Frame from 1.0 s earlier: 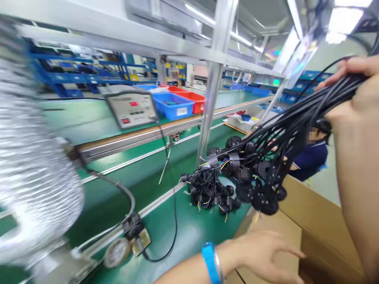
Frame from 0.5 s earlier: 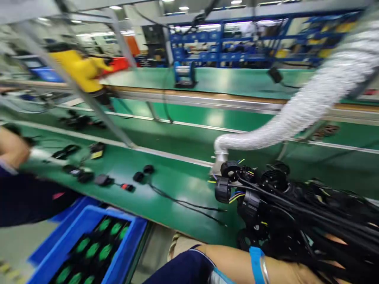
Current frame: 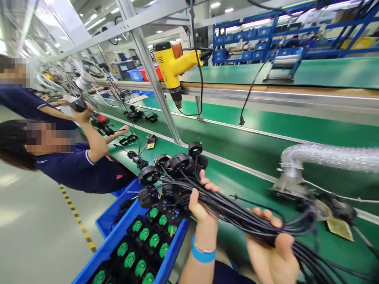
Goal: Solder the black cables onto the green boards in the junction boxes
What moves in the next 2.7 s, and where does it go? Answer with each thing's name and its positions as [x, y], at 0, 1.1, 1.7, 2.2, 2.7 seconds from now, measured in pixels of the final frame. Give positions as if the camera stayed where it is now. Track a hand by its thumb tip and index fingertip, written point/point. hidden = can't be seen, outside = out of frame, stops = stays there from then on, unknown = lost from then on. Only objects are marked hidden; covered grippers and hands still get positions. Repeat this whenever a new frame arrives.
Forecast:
bundle of black cables with round junction boxes: [219, 207] [193, 188] [183, 190] [102, 196] [153, 200]
left hand: [199, 190]/[204, 176] [196, 186]/[194, 177] [177, 181]/[176, 170] [89, 222]/[134, 189] [150, 167]/[162, 162]

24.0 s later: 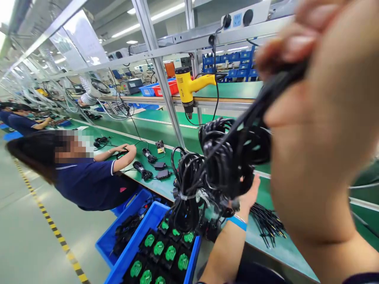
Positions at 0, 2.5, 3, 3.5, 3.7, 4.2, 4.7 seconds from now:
bunch of coiled black cables with adapters and red connectors: hidden [220, 156] [207, 166] [204, 167] [204, 164] [207, 168] [212, 161]

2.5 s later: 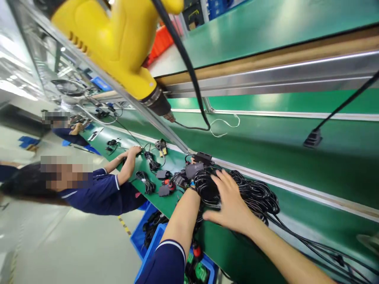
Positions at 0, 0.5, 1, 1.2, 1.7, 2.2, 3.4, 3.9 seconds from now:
bunch of coiled black cables with adapters and red connectors: [237, 192] [218, 190] [214, 189] [213, 188] [220, 189] [225, 188] [295, 215] hidden
right hand: [211, 213]/[215, 178] [197, 169]/[195, 163] [198, 172]/[195, 161] [198, 173]/[195, 163] [197, 168]/[195, 163] outside/[257, 282] unknown

